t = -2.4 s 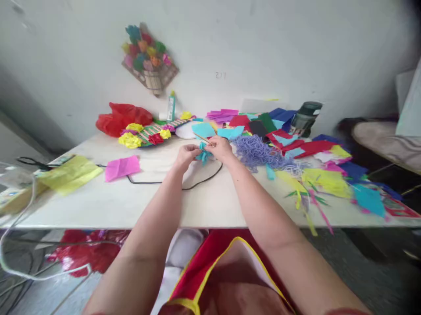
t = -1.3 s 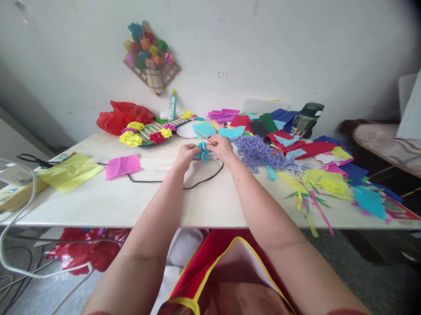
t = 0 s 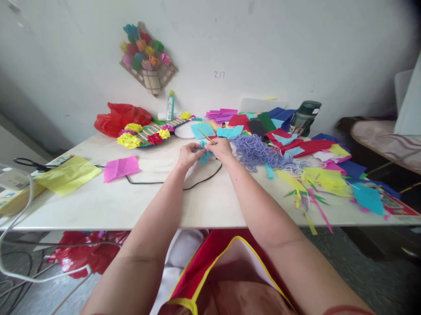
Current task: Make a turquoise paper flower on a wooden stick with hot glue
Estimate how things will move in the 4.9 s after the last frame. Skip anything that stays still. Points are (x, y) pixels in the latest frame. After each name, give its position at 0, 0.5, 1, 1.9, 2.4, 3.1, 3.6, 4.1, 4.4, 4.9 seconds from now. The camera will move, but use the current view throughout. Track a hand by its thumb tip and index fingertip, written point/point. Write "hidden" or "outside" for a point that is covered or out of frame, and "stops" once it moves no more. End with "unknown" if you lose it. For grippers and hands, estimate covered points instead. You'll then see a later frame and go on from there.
turquoise paper flower: (205, 154) (204, 154) (204, 157) (205, 158) (205, 158) (206, 159) (205, 162) (206, 163) (207, 162) (203, 162)
thin wooden stick: (207, 136) (204, 139) (204, 140) (205, 140) (205, 139) (202, 143) (204, 150) stops
right hand: (205, 147)/(205, 147) (205, 147)/(206, 148) (207, 151)/(208, 152) (208, 149)/(208, 150) (208, 148)/(209, 150) (211, 152)/(201, 150) (210, 157)/(206, 156) (208, 157)/(210, 158) (208, 154)/(212, 158) (204, 155)/(207, 157)

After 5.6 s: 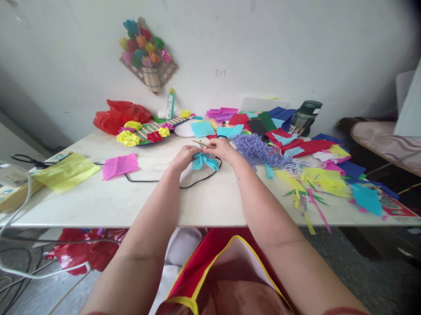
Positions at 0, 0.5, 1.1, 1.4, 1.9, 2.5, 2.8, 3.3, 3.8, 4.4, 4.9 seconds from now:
right hand: (203, 151)/(207, 152) (203, 149)/(204, 149) (207, 140)/(210, 146) (205, 146)/(206, 149) (204, 145)/(202, 144) (205, 145)/(202, 144) (205, 146)/(203, 144) (205, 147)/(204, 145) (204, 147)/(203, 146) stops

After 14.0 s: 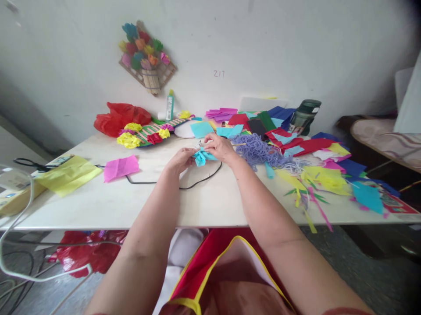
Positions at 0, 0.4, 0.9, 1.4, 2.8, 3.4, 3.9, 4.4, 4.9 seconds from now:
thin wooden stick: (210, 150) (212, 150) (219, 148) stops

